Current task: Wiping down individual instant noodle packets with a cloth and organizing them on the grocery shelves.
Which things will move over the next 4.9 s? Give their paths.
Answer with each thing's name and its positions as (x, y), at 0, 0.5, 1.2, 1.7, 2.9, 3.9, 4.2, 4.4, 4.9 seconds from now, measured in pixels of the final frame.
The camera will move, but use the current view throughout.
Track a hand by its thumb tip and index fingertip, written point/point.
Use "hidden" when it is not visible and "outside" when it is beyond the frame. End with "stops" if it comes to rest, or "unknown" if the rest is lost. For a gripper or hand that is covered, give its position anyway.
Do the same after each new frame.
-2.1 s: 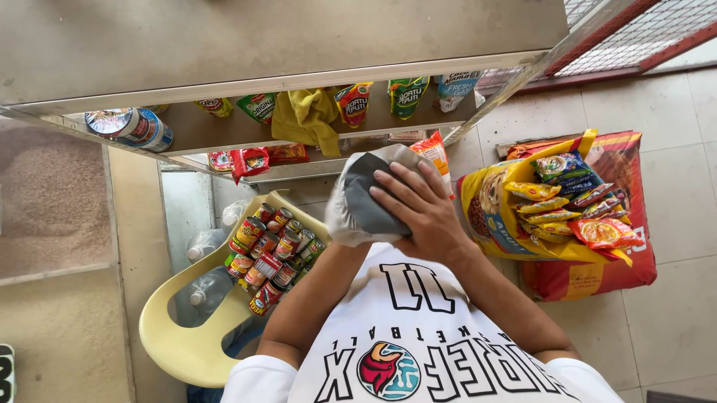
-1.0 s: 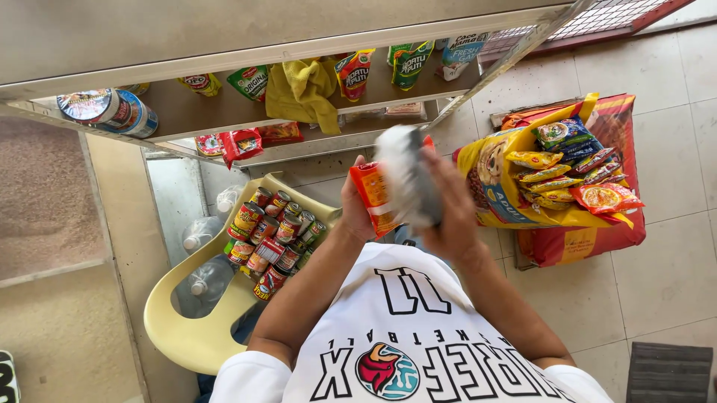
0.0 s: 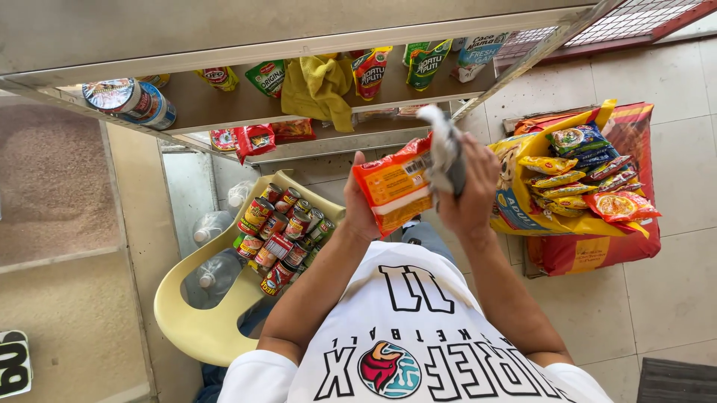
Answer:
orange Pancit Canton noodle packet: (401, 186) (392, 208) (395, 185) (380, 203) (394, 183) (385, 163) (385, 167) (444, 133) (454, 153)
gray and white cloth: (444, 154) (407, 172) (446, 148) (407, 171) (445, 153) (425, 167) (419, 179) (414, 176) (395, 181)
left hand: (348, 152)/(416, 160) (351, 154)/(419, 162) (343, 145)/(415, 154) (342, 150)/(406, 156) (336, 154)/(410, 156) (333, 141)/(388, 145) (338, 144)/(414, 146) (352, 137)/(421, 150) (350, 152)/(429, 156)
right hand: (432, 184)/(446, 142) (412, 200)/(421, 156) (442, 168)/(453, 136) (417, 199)/(417, 158) (436, 184)/(452, 143) (433, 197)/(437, 155) (430, 218)/(434, 164) (425, 209)/(426, 164) (399, 225)/(406, 172)

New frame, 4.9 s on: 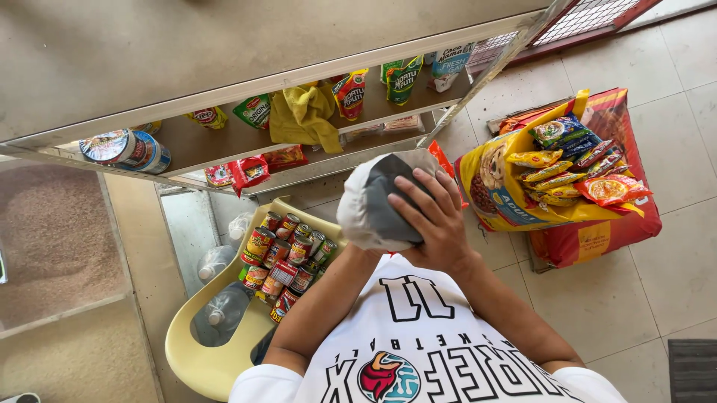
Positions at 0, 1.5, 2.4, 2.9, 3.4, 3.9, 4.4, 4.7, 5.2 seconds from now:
orange Pancit Canton noodle packet: (439, 166) (401, 194) (431, 159) (449, 161) (486, 155) (512, 164) (442, 192) (439, 210) (483, 163)
gray and white cloth: (383, 201) (458, 159) (396, 200) (409, 201) (444, 192) (474, 188) (498, 180) (469, 172) (445, 197)
left hand: (340, 176)/(416, 171) (343, 171)/(421, 170) (346, 168)/(418, 169) (364, 160)/(432, 169) (404, 138)/(478, 163) (432, 142)/(504, 173) (424, 141)/(491, 164) (409, 143)/(478, 159) (417, 131)/(494, 149)
right hand: (392, 243)/(393, 191) (452, 188)/(463, 150) (405, 232)/(405, 191) (426, 238)/(420, 193) (457, 231)/(461, 183) (476, 230)/(495, 180) (494, 224)/(512, 177) (470, 206)/(480, 165) (458, 238)/(451, 185)

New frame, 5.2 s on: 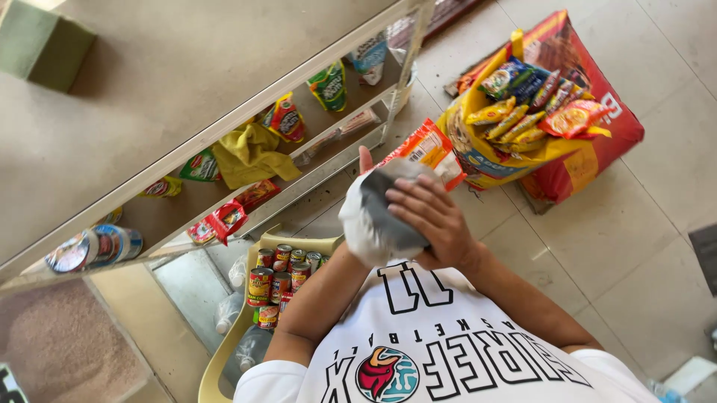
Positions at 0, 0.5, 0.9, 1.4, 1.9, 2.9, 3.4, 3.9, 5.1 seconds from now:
orange Pancit Canton noodle packet: (421, 159) (435, 181) (417, 194) (401, 204) (401, 216) (478, 109) (481, 117) (444, 186) (472, 118)
gray and white cloth: (383, 215) (502, 150) (448, 155) (410, 155) (392, 171) (476, 163) (477, 169) (494, 143) (470, 176)
left hand: (348, 148)/(426, 143) (382, 135)/(465, 149) (373, 134)/(459, 144) (345, 144)/(415, 140) (331, 167)/(401, 146) (395, 155)/(463, 127) (394, 157)/(472, 126) (389, 166)/(458, 132) (389, 154)/(464, 123)
right hand: (407, 253)/(387, 200) (483, 185)/(507, 143) (450, 192)/(457, 147) (424, 190)/(417, 144) (418, 201)/(397, 160) (499, 189)/(480, 148) (503, 201)/(481, 159) (519, 179)/(492, 128) (500, 184)/(473, 152)

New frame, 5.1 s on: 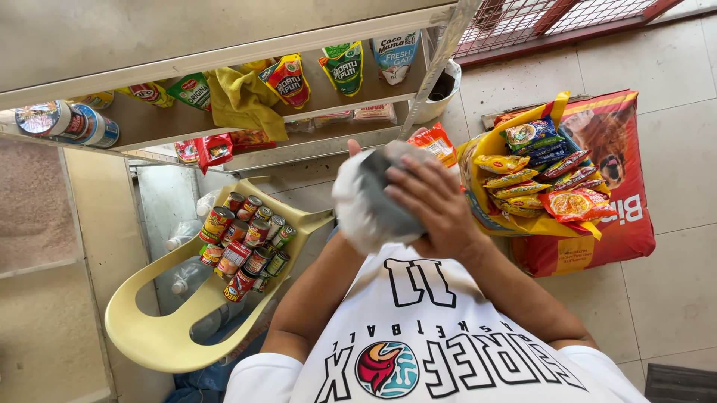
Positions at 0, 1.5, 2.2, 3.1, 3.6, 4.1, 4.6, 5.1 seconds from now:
orange Pancit Canton noodle packet: (428, 148) (400, 181) (393, 172) (388, 156) (383, 151) (393, 149) (389, 169) (392, 176)
gray and white cloth: (379, 199) (446, 145) (448, 152) (395, 218) (408, 194) (380, 226) (461, 139) (448, 138)
left hand: (336, 148)/(417, 150) (340, 146)/(418, 145) (335, 145)/(408, 138) (328, 162)/(392, 144) (327, 152)/(401, 135) (318, 170)/(391, 153) (323, 156)/(395, 145) (327, 155)/(401, 148)
right hand: (402, 220)/(392, 178) (442, 180)/(451, 133) (446, 192)/(456, 143) (425, 248)/(403, 208) (431, 236)/(417, 193) (421, 263)/(387, 218) (461, 180)/(469, 133) (458, 171)/(462, 130)

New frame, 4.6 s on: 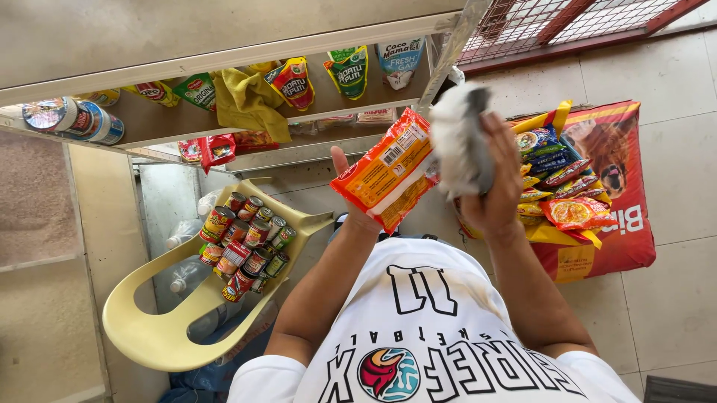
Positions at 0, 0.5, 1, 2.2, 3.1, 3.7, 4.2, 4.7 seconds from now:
orange Pancit Canton noodle packet: (391, 170) (393, 176) (418, 161) (399, 186) (368, 206) (324, 167) (328, 149) (356, 166)
gray and white cloth: (463, 140) (450, 139) (373, 216) (441, 141) (390, 172) (346, 139) (358, 123) (383, 118)
left hand: (326, 157)/(397, 146) (330, 154)/(403, 149) (332, 166)/(411, 166) (338, 155)/(420, 151) (332, 152)/(402, 150) (285, 118)/(363, 125) (292, 110)/(351, 119) (347, 168)/(339, 130)
right hand: (462, 180)/(470, 134) (459, 171)/(463, 132) (396, 245)/(370, 207) (436, 170)/(444, 134) (397, 210)/(396, 163) (348, 178)/(358, 131) (347, 143)/(363, 113) (393, 154)/(374, 155)

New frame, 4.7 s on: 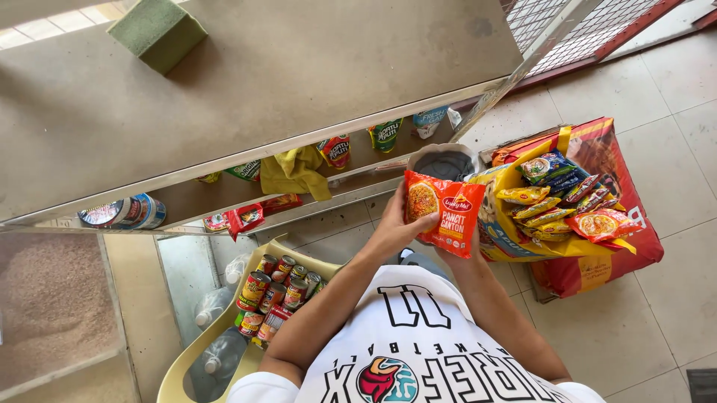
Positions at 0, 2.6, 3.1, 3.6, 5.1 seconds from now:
orange Pancit Canton noodle packet: (443, 213) outside outside hidden hidden
gray and white cloth: (445, 163) hidden hidden (501, 254) (497, 230)
left hand: (445, 218)/(410, 181) outside outside unknown

